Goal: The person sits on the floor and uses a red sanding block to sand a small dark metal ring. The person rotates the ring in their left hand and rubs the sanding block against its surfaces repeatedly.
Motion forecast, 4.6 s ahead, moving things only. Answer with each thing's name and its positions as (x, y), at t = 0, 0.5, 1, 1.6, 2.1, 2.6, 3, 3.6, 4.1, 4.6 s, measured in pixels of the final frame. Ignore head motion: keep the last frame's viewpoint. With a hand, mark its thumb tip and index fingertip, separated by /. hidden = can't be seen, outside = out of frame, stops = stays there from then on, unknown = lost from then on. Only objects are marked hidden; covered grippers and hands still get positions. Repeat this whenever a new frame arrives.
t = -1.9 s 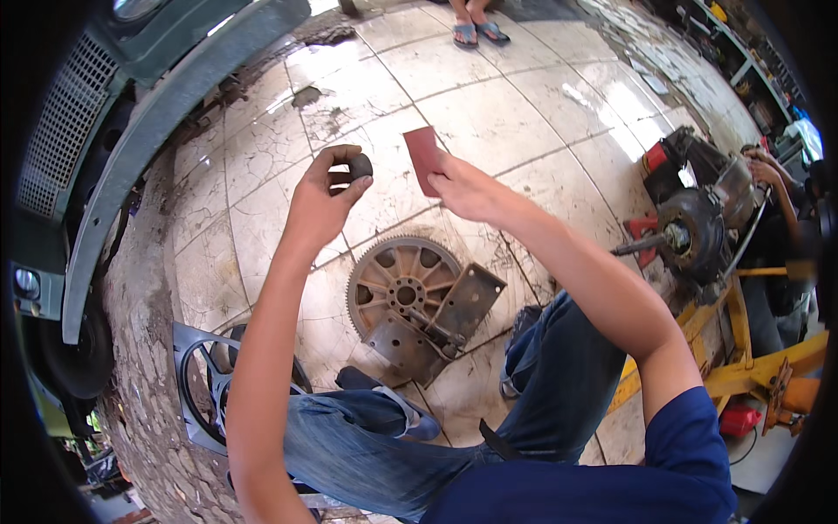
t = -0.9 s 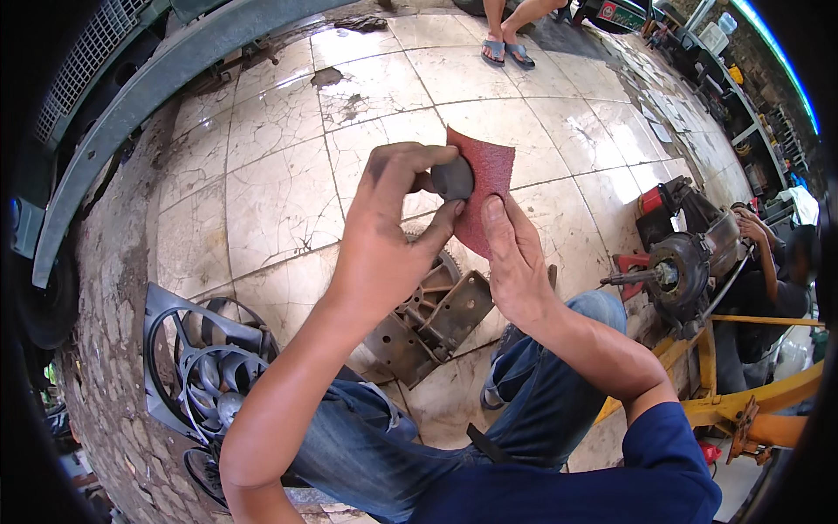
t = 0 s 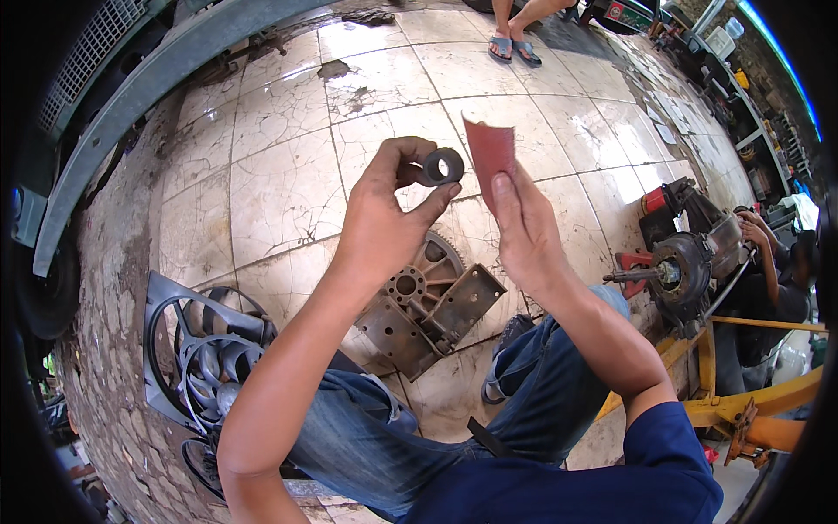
small dark ring: (443, 168) (456, 189) (443, 187) (432, 179) (441, 190) (448, 198) (434, 185) (441, 190) (448, 182) (438, 177)
red sandpaper sheet: (492, 157) (475, 187) (464, 175) (463, 187) (461, 181) (461, 176) (462, 188) (463, 190) (473, 184) (473, 186)
left hand: (451, 191)/(430, 151) (460, 207)/(453, 163) (451, 193)/(441, 170) (440, 194)/(430, 178) (448, 205)/(430, 182) (448, 213)/(434, 189) (437, 199)/(422, 180) (443, 208)/(432, 186) (454, 197)/(442, 164) (436, 194)/(429, 164)
right hand: (495, 175)/(482, 151) (486, 171)/(452, 176) (470, 190)/(454, 176) (467, 199)/(455, 182) (469, 191)/(449, 179) (466, 188)/(448, 189) (471, 190)/(452, 181) (473, 189)/(448, 189) (485, 182)/(452, 182) (489, 183)/(454, 176)

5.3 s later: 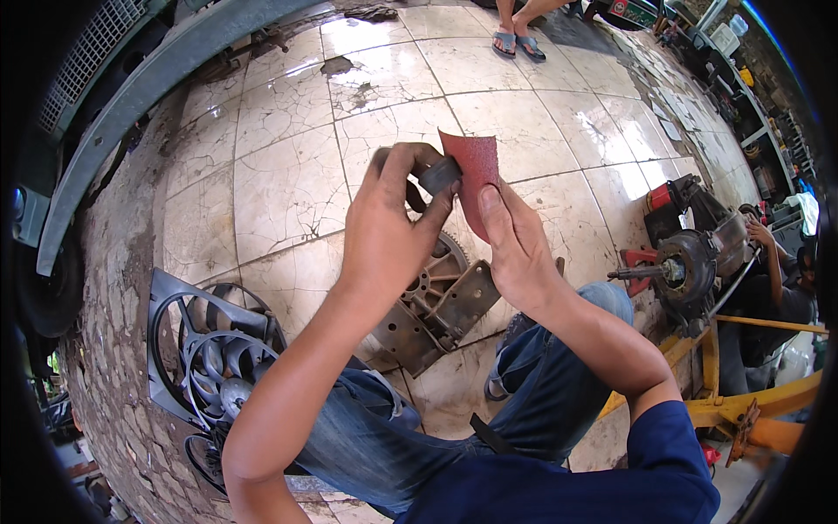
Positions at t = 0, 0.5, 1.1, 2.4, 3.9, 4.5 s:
small dark ring: (440, 176) (448, 176) (430, 170) (436, 180) (458, 187) (459, 169)
red sandpaper sheet: (474, 177) (475, 159) (457, 161) (459, 166) (492, 166) (495, 154)
left hand: (444, 186)/(427, 165) (459, 189)/(441, 175) (442, 181)/(427, 177) (441, 193)/(424, 172) (466, 205)/(466, 172) (471, 197)/(461, 136)
right hand: (483, 186)/(459, 166) (476, 193)/(463, 146) (467, 199)/(453, 147) (466, 200)/(454, 153) (510, 162)/(478, 165) (511, 150)/(478, 152)

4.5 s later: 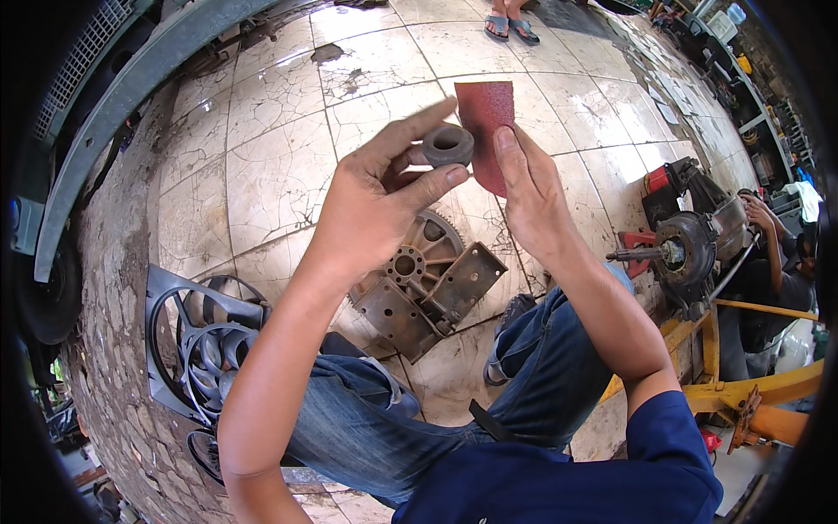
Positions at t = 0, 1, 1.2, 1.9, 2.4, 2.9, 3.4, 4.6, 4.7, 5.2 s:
small dark ring: (448, 145) (431, 141) (452, 161) (465, 189) (454, 178) (427, 154) (444, 171) (468, 186) (442, 168) (417, 149)
red sandpaper sheet: (486, 131) (469, 146) (471, 147) (472, 158) (471, 161) (462, 170) (464, 163) (459, 156) (465, 165) (452, 169)
left hand: (460, 173)/(450, 113) (437, 173)/(422, 118) (450, 184)/(446, 134) (455, 205)/(457, 161) (450, 200)/(448, 159) (441, 182)/(431, 142) (451, 188)/(440, 148) (463, 206)/(451, 166) (446, 188)/(431, 150) (433, 175)/(417, 139)
right hand: (501, 125)/(468, 130) (483, 149)/(450, 126) (479, 147)/(441, 147) (490, 134)/(448, 144) (484, 138)/(444, 146) (484, 137)/(447, 146) (486, 137)/(446, 146) (480, 141)/(445, 155) (481, 138)/(444, 150) (477, 139)/(437, 153)

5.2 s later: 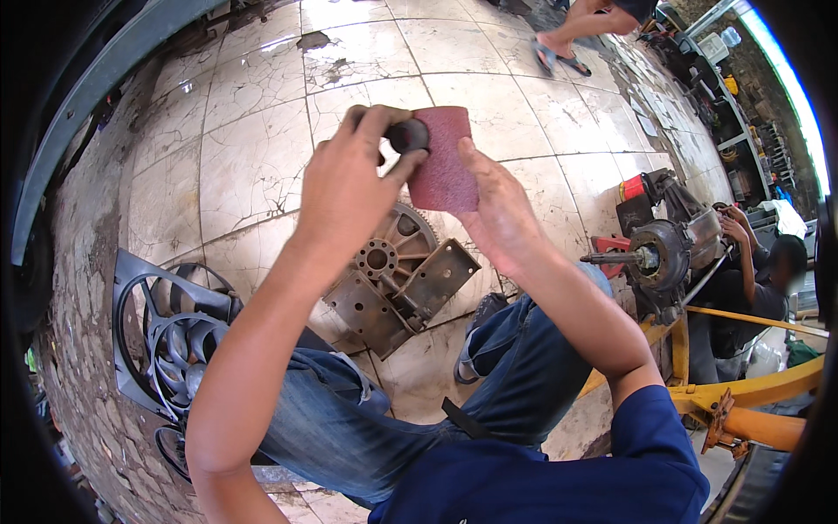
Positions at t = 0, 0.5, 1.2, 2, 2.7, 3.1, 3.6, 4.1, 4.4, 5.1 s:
small dark ring: (409, 136) (402, 132) (452, 171) (422, 167) (434, 162) (439, 164) (447, 163) (447, 150) (451, 152) (449, 158)
red sandpaper sheet: (443, 159) (443, 160) (452, 140) (449, 183) (458, 170) (460, 171) (486, 150) (494, 145) (494, 145) (480, 143)
left hand: (422, 163)/(409, 126) (413, 159)/(400, 123) (445, 191)/(438, 150) (424, 183)/(411, 146) (437, 188)/(427, 146) (436, 190)/(438, 144) (447, 190)/(446, 142) (451, 179)/(446, 124) (453, 182)/(453, 127) (451, 194)/(441, 137)
right hand: (473, 130)/(427, 142) (472, 130)/(428, 142) (478, 130)/(433, 143) (460, 136)/(419, 137) (477, 130)/(427, 145) (477, 133)/(431, 146) (509, 112)/(464, 116) (527, 105)/(474, 107) (527, 106)/(472, 106) (499, 121)/(453, 123)

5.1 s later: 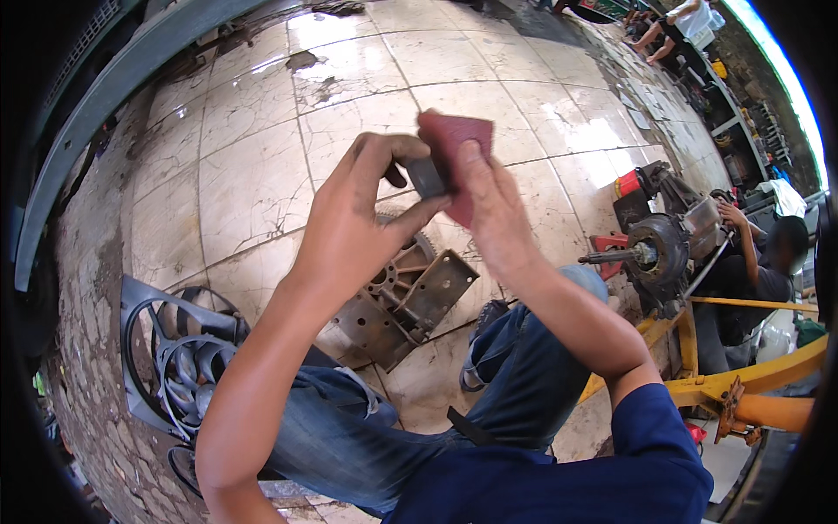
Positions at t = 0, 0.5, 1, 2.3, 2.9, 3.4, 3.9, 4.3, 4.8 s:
small dark ring: (426, 176) (423, 201) (394, 176) (416, 188) (390, 163) (397, 176) (362, 147) (353, 127) (353, 229)
red sandpaper sheet: (456, 157) (428, 162) (430, 191) (437, 180) (427, 186) (427, 192) (420, 185) (478, 131) (392, 137)
left hand: (432, 211)/(416, 157) (427, 228)/(415, 183) (412, 206)/(393, 169) (431, 205)/(412, 169) (408, 187)/(384, 154) (413, 191)/(386, 163) (380, 154)/(343, 125) (342, 136)/(336, 103) (337, 240)/(328, 196)
right hand: (470, 135)/(430, 140) (444, 151)/(398, 173) (443, 152)/(400, 173) (448, 146)/(403, 160) (449, 143)/(402, 165) (441, 152)/(397, 176) (442, 144)/(404, 172) (497, 107)/(458, 112) (412, 151)/(386, 161)

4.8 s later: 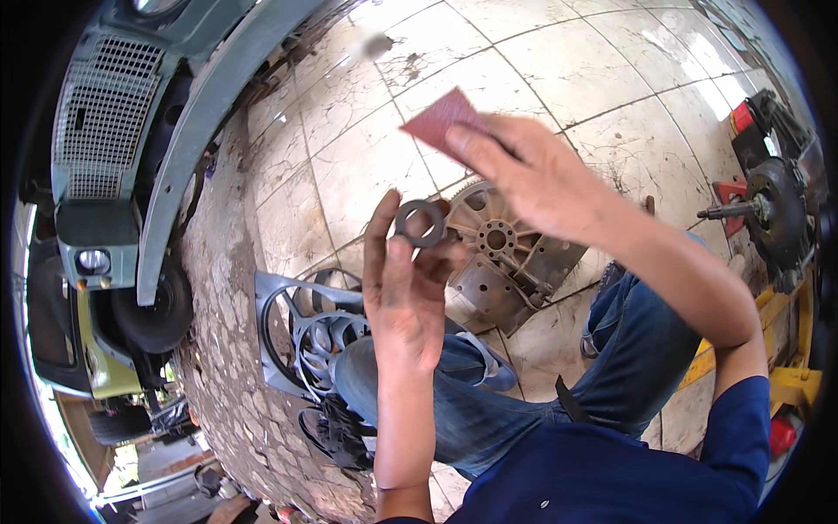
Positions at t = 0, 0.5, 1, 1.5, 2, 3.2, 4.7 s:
small dark ring: (419, 224) (383, 238) (338, 179) (340, 186) (426, 185) (417, 185) (413, 189)
red sandpaper sheet: (443, 126) (444, 173) (446, 172) (466, 174) (465, 171) (448, 170) (441, 172)
left hand: (395, 243)/(398, 194) (399, 253)/(351, 224) (320, 216)/(329, 146) (323, 218)/(341, 160) (439, 209)/(404, 170) (439, 211)/(392, 169) (432, 206)/(394, 178)
right hand: (459, 139)/(449, 147) (447, 197)/(446, 193) (454, 189)/(457, 188) (458, 132)/(450, 149) (465, 141)/(452, 143) (456, 193)/(410, 152) (448, 199)/(414, 156)

